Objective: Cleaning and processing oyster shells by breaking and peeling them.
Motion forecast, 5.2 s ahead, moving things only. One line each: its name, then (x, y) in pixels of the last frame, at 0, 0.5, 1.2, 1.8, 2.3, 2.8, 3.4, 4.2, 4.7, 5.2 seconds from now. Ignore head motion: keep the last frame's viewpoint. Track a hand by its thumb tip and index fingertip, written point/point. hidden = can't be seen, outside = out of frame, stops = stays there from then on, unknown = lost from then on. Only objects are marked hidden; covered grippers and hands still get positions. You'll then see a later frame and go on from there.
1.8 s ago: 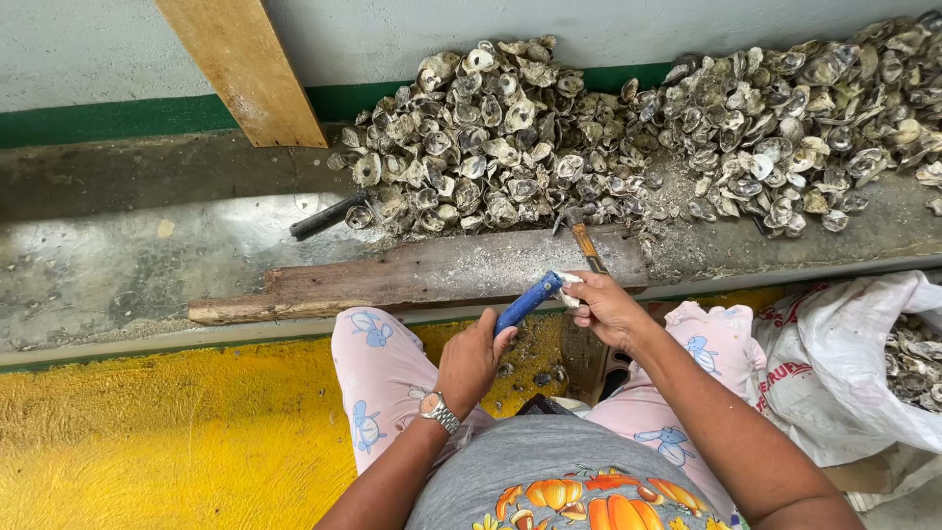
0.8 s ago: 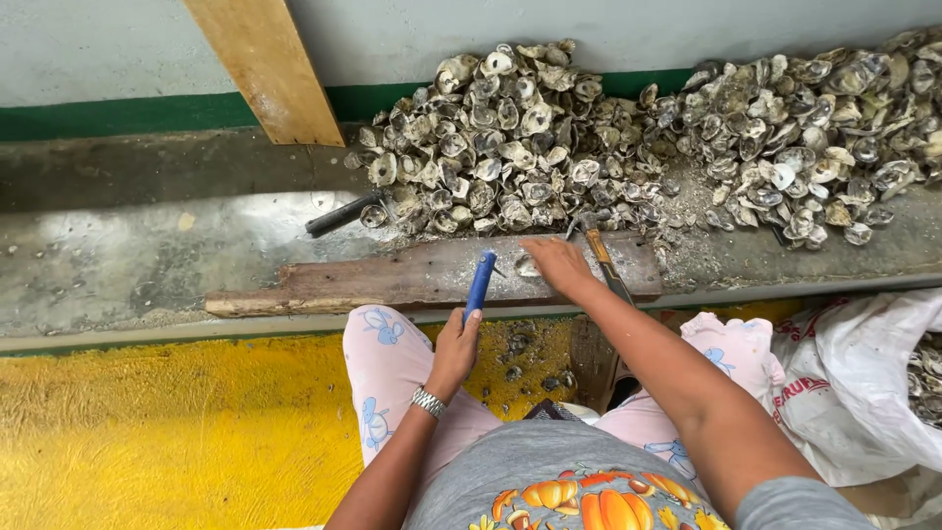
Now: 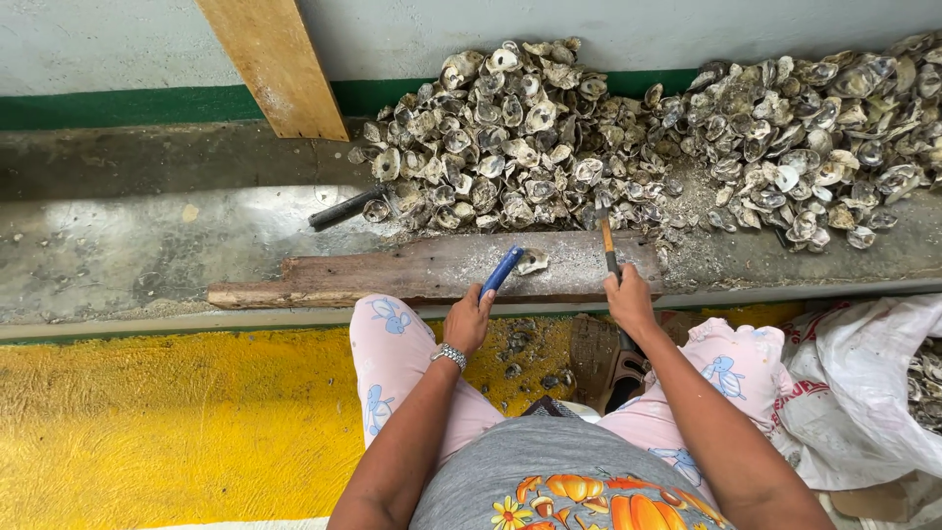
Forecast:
blue-handled punch tool: (499, 274) (508, 275) (502, 274) (520, 290) (488, 268) (481, 266) (504, 289) (489, 263) (499, 265) (503, 269)
claw hammer with orange and black handle: (608, 243) (581, 266) (586, 259) (609, 251) stops
jagged white oyster shell: (533, 261) (533, 261) (533, 261) (561, 271) (567, 261) (580, 277) (827, 296) hidden hidden hidden
left hand: (490, 290)/(483, 295) (500, 296)/(486, 298) (496, 294)/(484, 300) (510, 307)/(494, 306) (486, 287)/(483, 288) (476, 288)/(470, 281) (497, 308)/(493, 314) (494, 288)/(484, 292) (497, 288)/(491, 285) (502, 286)/(495, 285)
right hand: (609, 276)/(613, 278) (577, 308)/(578, 295) (588, 290)/(593, 294) (566, 278)/(565, 270) (580, 267)/(579, 268) (591, 285)/(594, 289) (849, 316)/(844, 315) (662, 241)/(655, 242) (632, 177)/(646, 162) (616, 130)/(644, 134)

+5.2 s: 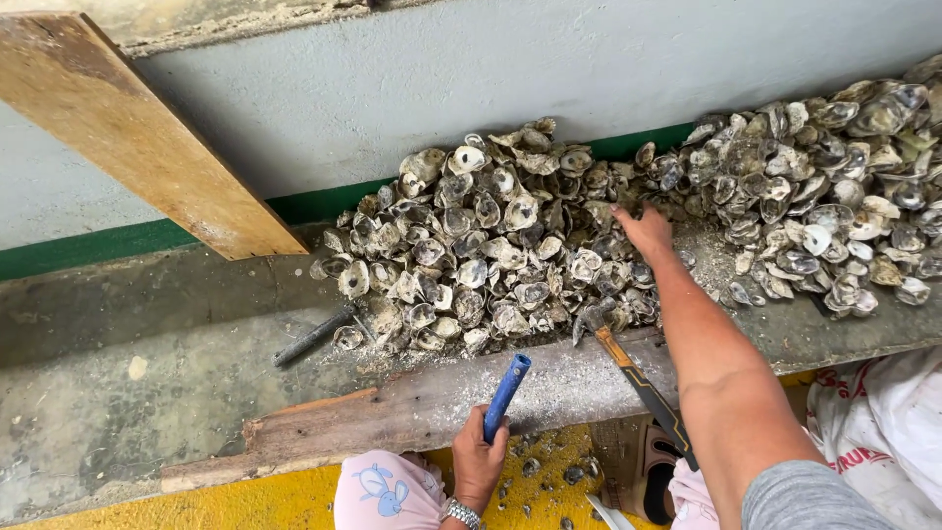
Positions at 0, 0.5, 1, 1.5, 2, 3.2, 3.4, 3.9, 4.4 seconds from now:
blue-handled punch tool: (502, 397) (499, 396) (499, 392) (499, 388) (498, 385) (492, 382) (489, 383) (492, 380) (488, 376)
small grey oyster shell: (621, 213) (578, 248) hidden hidden hidden hidden hidden hidden hidden
pale oyster shell piece: hidden hidden hidden (609, 194) (576, 218) hidden hidden hidden hidden
right hand: (613, 208)/(643, 204) (576, 257)/(582, 239) (611, 193)/(644, 184) (598, 198)/(616, 184) (560, 229)/(566, 212) (608, 225)/(614, 204) (611, 222)/(620, 216) (614, 216)/(621, 206) (607, 307)/(597, 302)

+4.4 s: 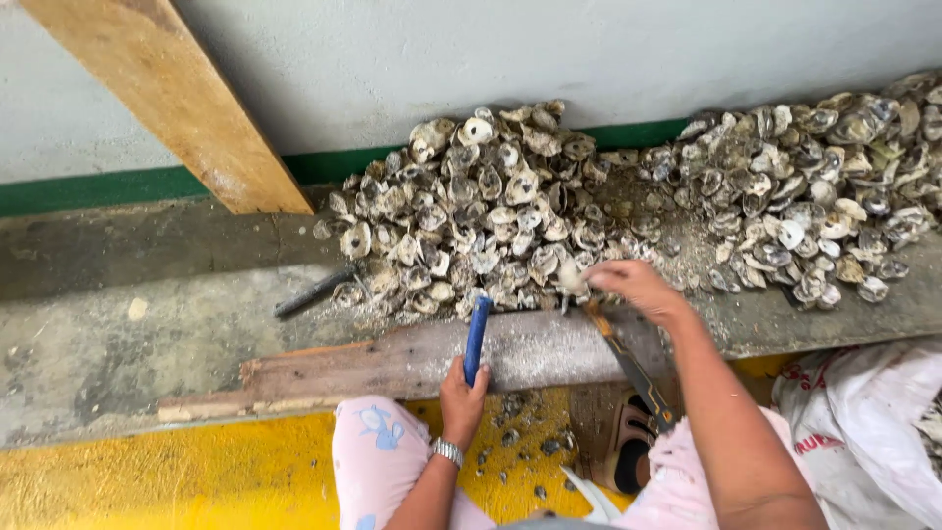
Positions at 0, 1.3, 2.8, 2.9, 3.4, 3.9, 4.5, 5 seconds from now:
blue-handled punch tool: (475, 339) (492, 373) (509, 382) (512, 382) (517, 383) (515, 383) (516, 383) (498, 373)
claw hammer with orange and black handle: (612, 342) (598, 370) (579, 438) (583, 449) (627, 476) (580, 434) (632, 452) (621, 356)
round white oyster shell: (574, 277) (524, 406) (524, 406) (524, 406) (524, 406) (524, 406) (524, 406) (516, 397)
left hand: (484, 366)/(475, 369) (495, 404)/(477, 393) (498, 407)/(485, 400) (502, 410)/(487, 405) (507, 412)/(490, 411) (507, 411)/(489, 411) (507, 413)/(489, 410) (500, 398)/(490, 405)
right hand: (591, 281)/(583, 277) (592, 363)/(605, 335) (589, 467)/(591, 440) (592, 468)/(591, 442) (623, 476)/(619, 460) (593, 464)/(603, 460) (611, 470)/(612, 458) (617, 376)/(635, 373)

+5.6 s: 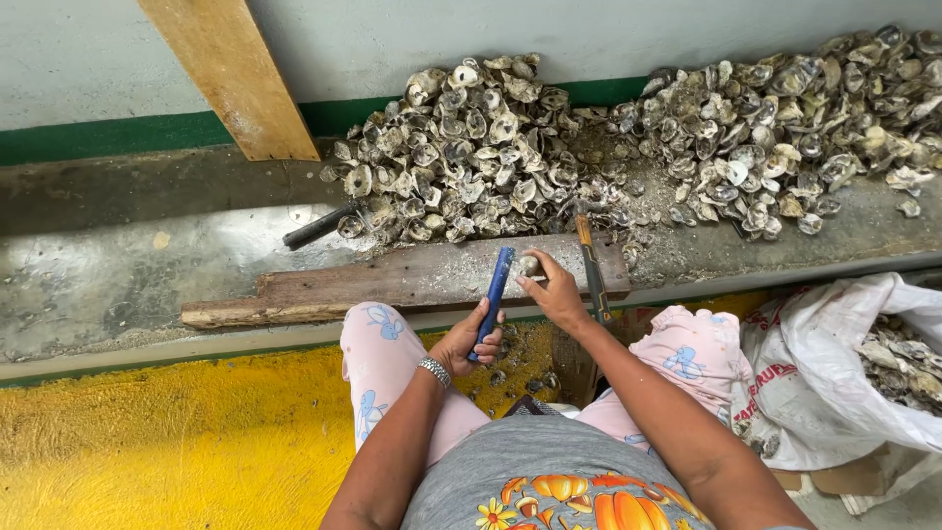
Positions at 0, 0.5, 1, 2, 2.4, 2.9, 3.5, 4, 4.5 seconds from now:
blue-handled punch tool: (493, 297) (506, 291) (509, 294) (518, 280) (450, 278) (460, 273) (459, 269) (465, 269) (452, 269)
round white oyster shell: (527, 265) (535, 274) (538, 281) (559, 280) (675, 300) hidden hidden hidden hidden
cream oyster shell: hidden hidden hidden hidden hidden hidden (545, 173) (553, 195) (513, 258)
left hand: (483, 297)/(499, 321) (496, 296)/(510, 319) (500, 297)/(513, 320) (507, 306)/(489, 301) (451, 298)/(450, 314) (460, 293)/(459, 309) (460, 290)/(457, 308) (464, 290)/(459, 308) (466, 289)/(470, 300)
right hand: (515, 282)/(523, 254) (536, 276)/(528, 263) (547, 272)/(534, 266) (548, 296)/(558, 265) (683, 295)/(670, 288) (765, 291)/(759, 292) (546, 177)/(551, 158) (568, 178)/(561, 181) (529, 268)/(522, 263)

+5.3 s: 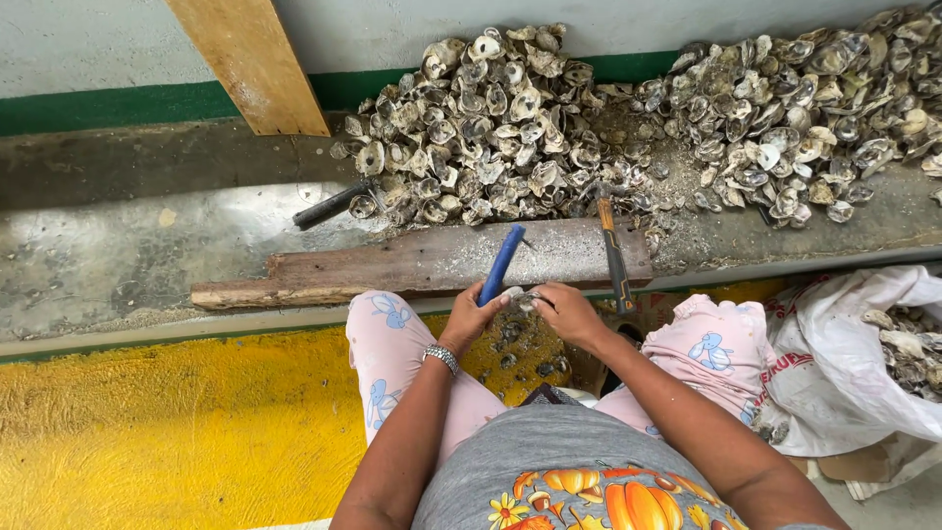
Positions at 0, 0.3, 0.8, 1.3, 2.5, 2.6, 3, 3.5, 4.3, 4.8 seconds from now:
blue-handled punch tool: (499, 266) (495, 263) (473, 247) (470, 259) (470, 259) (470, 259) (474, 248) (465, 239) (502, 266) (501, 267)
claw hammer with orange and black handle: (609, 238) (609, 238) (609, 238) (609, 238) (609, 238) (609, 238) (609, 238) (619, 233) (571, 259) (552, 259)
cream oyster shell: (520, 299) (520, 300) (529, 289) (520, 292) (521, 300) (519, 295) (527, 251) stops
left hand: (509, 299)/(502, 295) (504, 292)/(499, 294) (481, 264)/(469, 249) (520, 299)/(511, 296) (512, 287)/(515, 297) (514, 289)/(516, 290) (469, 284)/(456, 260) (465, 275)/(458, 262) (488, 294)/(482, 278) (488, 296)/(484, 281)
right hand: (533, 303)/(534, 303) (531, 303)/(532, 304) (548, 295)/(542, 286) (530, 298)/(542, 299) (526, 300)/(540, 304) (528, 298)/(544, 301) (582, 271)/(549, 253) (617, 269)/(629, 254) (585, 309)/(589, 281) (575, 313)/(576, 266)

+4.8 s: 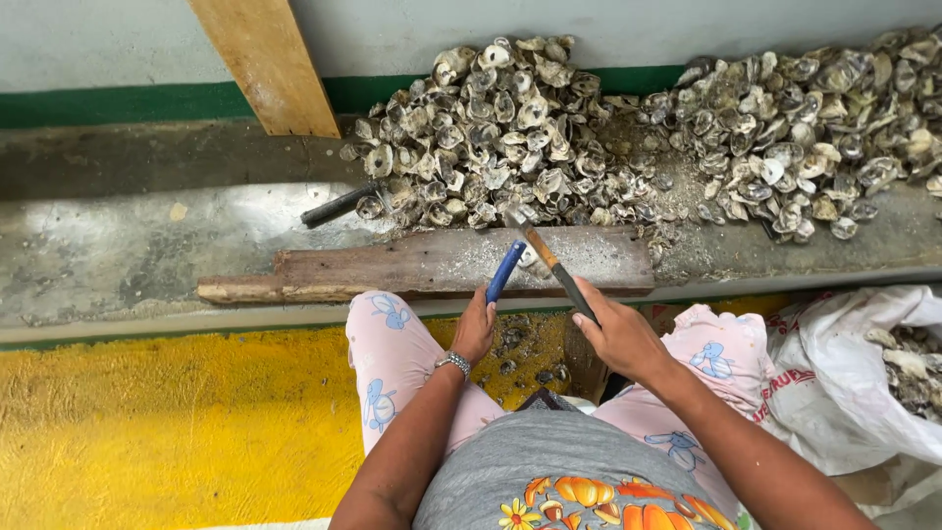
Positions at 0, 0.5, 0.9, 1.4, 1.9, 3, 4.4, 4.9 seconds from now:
blue-handled punch tool: (503, 272) (508, 276) (500, 270) (496, 263) (482, 256) (485, 261) (512, 272) (513, 271)
claw hammer with orange and black handle: (553, 264) (565, 259) (598, 239) (599, 242) (599, 242) (598, 238) (570, 283) (585, 265)
cream oyster shell: (525, 256) (525, 256) (539, 255) (578, 269) outside hidden hidden hidden
left hand: (490, 301)/(487, 286) (496, 302)/(491, 291) (494, 297)/(494, 292) (490, 290)/(490, 284) (479, 285)/(478, 279) (480, 287)/(475, 282) (496, 298)/(489, 281) (497, 298)/(489, 285)
right hand: (576, 318)/(577, 272) (580, 311)/(585, 268) (606, 277)/(615, 246) (586, 268)/(587, 256) (838, 306)/(833, 309) (574, 259)/(581, 247) (583, 327)/(593, 329) (584, 309)/(590, 312)

